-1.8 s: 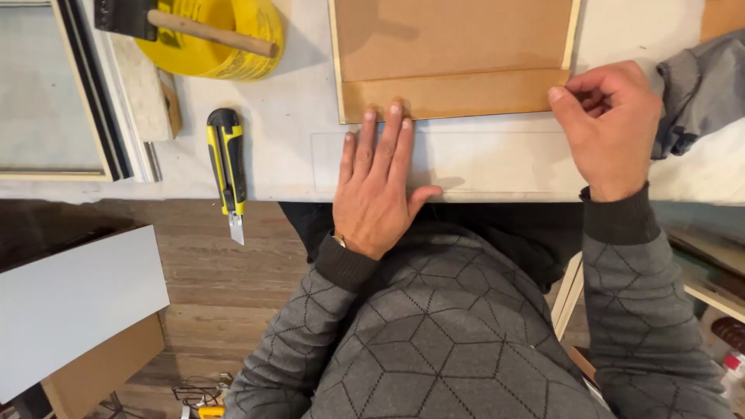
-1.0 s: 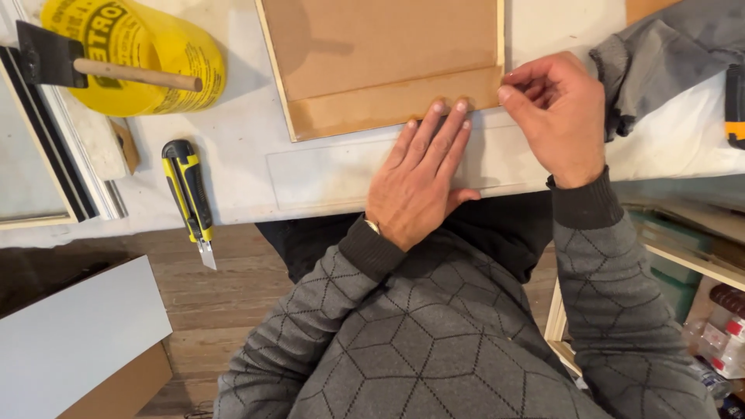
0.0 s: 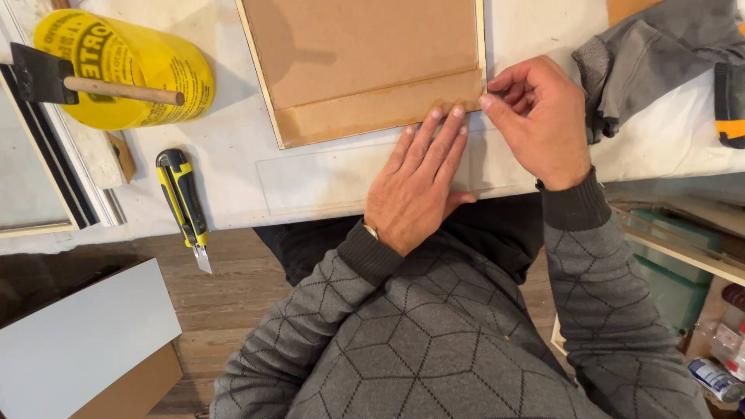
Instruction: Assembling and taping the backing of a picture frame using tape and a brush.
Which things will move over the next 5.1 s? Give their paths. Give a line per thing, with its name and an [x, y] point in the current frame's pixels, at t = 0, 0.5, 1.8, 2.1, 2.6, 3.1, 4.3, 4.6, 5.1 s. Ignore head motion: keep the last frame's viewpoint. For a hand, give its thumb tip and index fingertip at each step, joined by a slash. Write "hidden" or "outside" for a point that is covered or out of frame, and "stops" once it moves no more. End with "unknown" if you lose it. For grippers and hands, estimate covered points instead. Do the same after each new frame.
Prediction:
wooden picture frame with brown backing: [368, 64] [368, 64] [368, 64] [360, 68] [366, 67] [366, 67] [366, 67] [366, 67] [362, 45]
grey cloth rag: [652, 56] [652, 56] [651, 42] [664, 70] [521, 208] [495, 186] [512, 217] [595, 122] [556, 25]
left hand: [472, 200]/[458, 125] [478, 197]/[461, 124] [245, 164]/[220, 166] [247, 162]/[232, 163] [456, 254]/[426, 160] [400, 237]/[438, 226] [436, 261]/[413, 231] [278, 167]/[261, 159] [317, 143]/[297, 131]
right hand: [484, 98]/[500, 87] [481, 101]/[500, 87] [564, 124]/[612, 71] [651, 117]/[654, 103] [547, 199]/[536, 187] [487, 227]/[538, 137] [510, 237]/[505, 194] [613, 107]/[582, 108] [549, 17]/outside

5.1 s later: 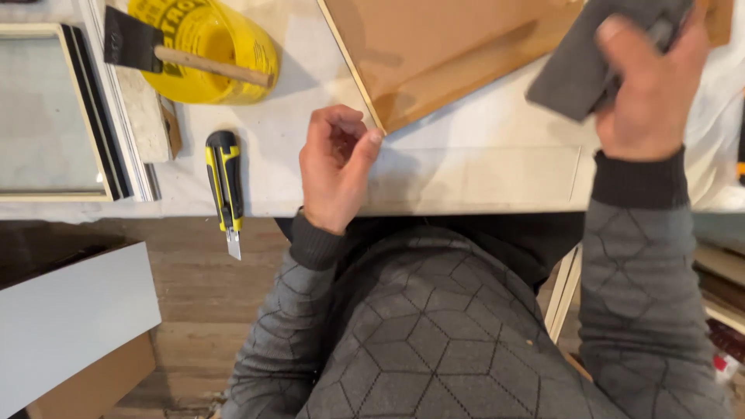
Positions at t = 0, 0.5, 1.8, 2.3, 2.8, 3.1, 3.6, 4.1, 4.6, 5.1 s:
wooden picture frame with brown backing: [448, 44] [443, 39] [445, 37] [441, 43] [443, 30] [447, 36] [443, 29] [438, 29] [452, 28] [456, 38]
grey cloth rag: [596, 56] [565, 23] [373, 90] [377, 85] [340, 104] [351, 102] [469, 95] [466, 87] [393, 115] [392, 124]
left hand: [376, 134]/[358, 119] [364, 111]/[356, 71] [362, 109]/[359, 68] [362, 110]/[359, 69] [355, 109]/[358, 72] [363, 110]/[360, 75] [373, 99]/[351, 68] [355, 100]/[342, 82] [364, 97]/[357, 81] [371, 99]/[355, 79]
right hand: [617, 44]/[638, 11] [553, 41]/[579, 34] [390, 106]/[402, 78] [393, 102]/[407, 80] [381, 131]/[384, 115] [387, 129]/[389, 95] [469, 94]/[495, 79] [464, 84]/[485, 67] [408, 135]/[414, 105] [400, 148]/[402, 118]

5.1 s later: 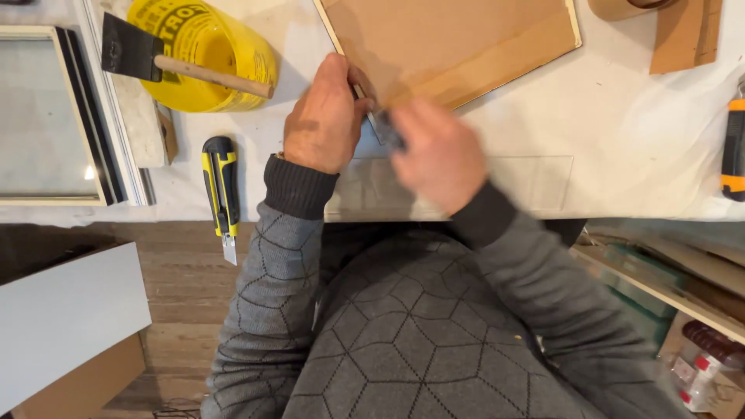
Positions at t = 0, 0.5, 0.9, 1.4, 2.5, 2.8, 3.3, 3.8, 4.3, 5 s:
wooden picture frame with brown backing: [452, 44] [442, 46] [453, 36] [467, 13] [439, 35] [432, 51] stops
grey cloth rag: [390, 130] [571, 38] [685, 84] [670, 92] stops
roll of brown paper tape: [631, 7] [631, 7] [631, 7] [631, 7] [631, 7] [631, 7] outside [446, 146] [464, 203] [554, 114]
left hand: [367, 103]/[351, 83] [365, 97]/[350, 79] [374, 87]/[354, 82] outside [416, 146]/[379, 131] [407, 154]/[371, 138] [385, 170]/[356, 194] [429, 185]/[400, 136] [455, 231]/[458, 176] [348, 124]/[339, 111]
right hand: [396, 152]/[398, 122] [569, 30]/[598, 15] [643, 112]/[720, 65] [529, 57]/[515, 94] [542, 55]/[518, 91] [561, 38]/[548, 57] [609, 3]/outside [480, 175]/[458, 154] [463, 230]/[467, 173] [535, 133]/[564, 92]

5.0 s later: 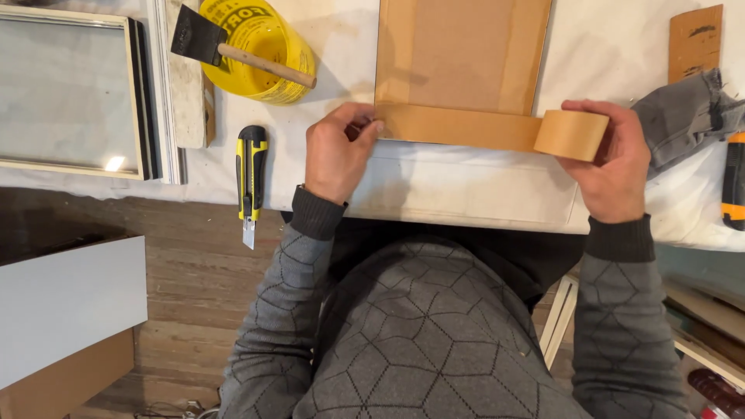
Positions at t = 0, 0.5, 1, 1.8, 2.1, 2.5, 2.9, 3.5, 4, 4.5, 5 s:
roll of brown paper tape: [572, 135] [574, 127] [576, 127] [576, 128] [576, 127] [573, 128] [572, 130] [593, 129] stops
left hand: [378, 124]/[371, 111] [380, 127]/[361, 97] [378, 128]/[371, 108] [364, 118]/[375, 110] [367, 118]/[376, 109] [378, 130]/[378, 109] [382, 129]/[384, 106] [382, 128]/[383, 106] [381, 127]/[382, 104] [440, 142]/[463, 119] [479, 156]/[502, 122]
right hand: [553, 149]/[584, 112] [557, 142]/[587, 104] [561, 142]/[589, 105] [560, 145]/[588, 106] [561, 143]/[587, 106] [558, 141]/[588, 105] [561, 146]/[589, 105] [582, 157]/[614, 93] [433, 210]/[457, 138] [458, 198]/[487, 135] [490, 188]/[518, 133]

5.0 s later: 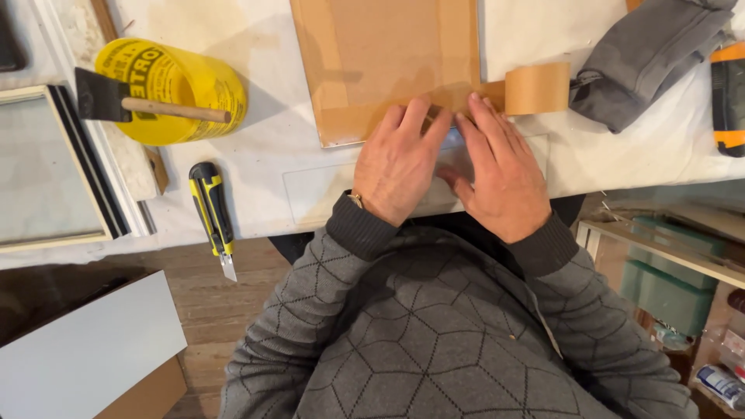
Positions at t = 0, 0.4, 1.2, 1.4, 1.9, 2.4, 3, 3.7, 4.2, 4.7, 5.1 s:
roll of brown paper tape: [537, 88] [537, 88] [537, 88] [537, 88] [530, 89] [548, 63] [598, 27] stops
left hand: [427, 147]/[441, 107] [430, 152]/[450, 110] [439, 152]/[451, 105] [434, 154]/[451, 110] [483, 140]/[480, 74] [476, 184]/[484, 152] [492, 232]/[496, 175] [524, 216]/[532, 177] [522, 207]/[519, 191] [523, 198]/[520, 182] [498, 144]/[498, 136]
right hand: [448, 176]/[461, 115] [449, 169]/[470, 111] [455, 169]/[479, 100] [478, 202]/[497, 150] [534, 105]/[533, 49] [561, 59]/[593, 38] [538, 228]/[567, 180] [532, 207]/[552, 175] [527, 202]/[541, 182] [548, 190]/[558, 183] [532, 183]/[555, 155]

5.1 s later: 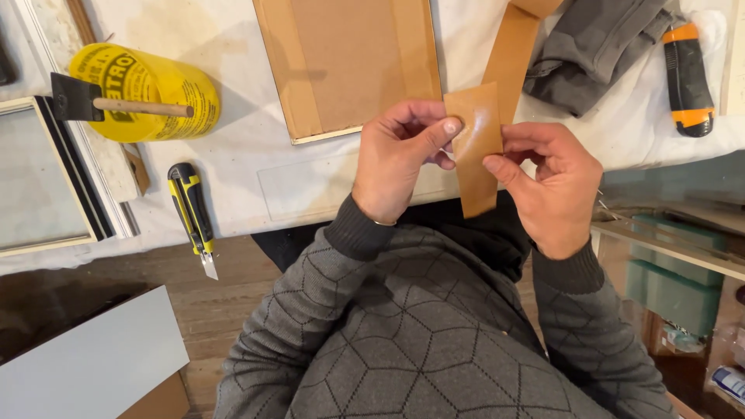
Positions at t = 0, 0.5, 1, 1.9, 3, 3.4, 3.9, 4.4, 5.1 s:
orange and black utility knife: [688, 76] [688, 76] [688, 76] [688, 76] [688, 76] [688, 76] [688, 76] [734, 75] [617, 120]
left hand: [451, 123]/[451, 117] [448, 123]/[449, 118] [453, 116]/[455, 116] [521, 184]/[528, 174] [501, 211]/[500, 185] [469, 184]/[467, 150] [466, 188]/[465, 176] [470, 193]/[466, 181] [442, 169]/[441, 161]
right hand: [490, 159]/[508, 131] [490, 157]/[508, 129] [498, 164]/[520, 139] [563, 172]/[563, 172] [500, 206]/[516, 188] [551, 181]/[553, 183] [718, 120]/[730, 101] [703, 77]/[714, 72] [646, 101]/[621, 105]

